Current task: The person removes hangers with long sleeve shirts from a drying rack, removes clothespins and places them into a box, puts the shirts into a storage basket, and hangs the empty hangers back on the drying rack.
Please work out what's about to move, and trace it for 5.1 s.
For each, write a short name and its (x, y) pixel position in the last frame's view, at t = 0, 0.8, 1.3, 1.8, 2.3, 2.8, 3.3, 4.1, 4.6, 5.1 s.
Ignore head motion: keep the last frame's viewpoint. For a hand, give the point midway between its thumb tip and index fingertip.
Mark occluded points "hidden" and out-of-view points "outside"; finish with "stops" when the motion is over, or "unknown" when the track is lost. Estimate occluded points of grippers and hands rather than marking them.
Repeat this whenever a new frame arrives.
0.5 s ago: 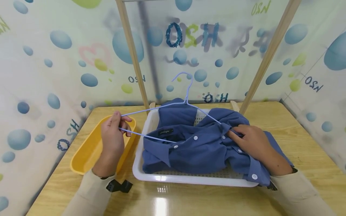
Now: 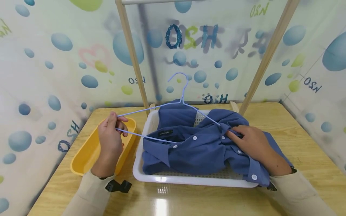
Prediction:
light blue wire hanger: (179, 118) (163, 108) (166, 106) (183, 110) (194, 118) (212, 98) (218, 96) (218, 96) (222, 93) (222, 93)
left hand: (116, 115) (96, 114) (98, 115) (116, 116) (131, 120) (143, 105) (163, 112) (163, 109) (166, 108) (171, 129)
right hand: (226, 136) (228, 136) (227, 121) (237, 116) (235, 125) (250, 116) (252, 113) (251, 113) (258, 111) (259, 111)

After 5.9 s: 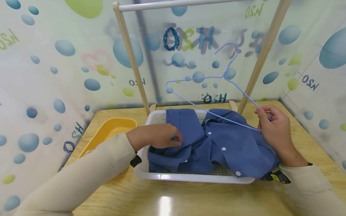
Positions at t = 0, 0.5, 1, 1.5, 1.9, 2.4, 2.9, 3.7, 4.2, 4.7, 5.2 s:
light blue wire hanger: (218, 94) (219, 94) (218, 95) (219, 94) (218, 91) (224, 91) (228, 89) (232, 89) (233, 89) (236, 88) (238, 85)
dark blue long sleeve shirt: (209, 143) (209, 143) (208, 143) (208, 142) (209, 145) (213, 145) (219, 146) (219, 146) (219, 146) (221, 147) (212, 136)
left hand: (176, 146) (170, 113) (167, 111) (169, 108) (167, 129) (173, 142) (228, 133) (241, 151) (246, 149) (237, 131) (201, 103)
right hand: (254, 111) (253, 111) (252, 110) (254, 111) (253, 109) (259, 110) (265, 108) (269, 108) (270, 108) (273, 107) (275, 105)

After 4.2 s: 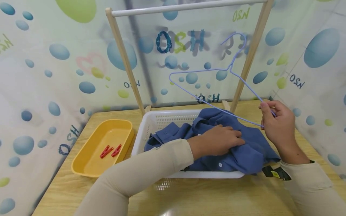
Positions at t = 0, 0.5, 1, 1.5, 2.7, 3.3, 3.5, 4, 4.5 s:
dark blue long sleeve shirt: (212, 144) (213, 144) (202, 134) (194, 135) (198, 141) (201, 143) stops
left hand: (236, 146) (226, 128) (191, 103) (173, 106) (166, 143) (184, 146) (186, 150) (187, 152) (188, 152)

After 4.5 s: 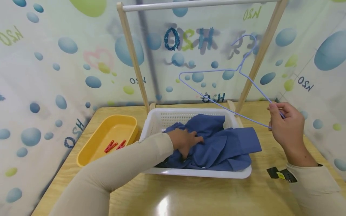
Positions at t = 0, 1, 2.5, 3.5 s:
light blue wire hanger: (232, 89) (232, 87) (234, 83) (242, 59)
dark blue long sleeve shirt: (208, 144) (203, 138) (198, 139) (191, 142)
left hand: (192, 151) (240, 154) (213, 159) (149, 146)
right hand: (266, 107) (267, 107) (272, 102) (281, 72)

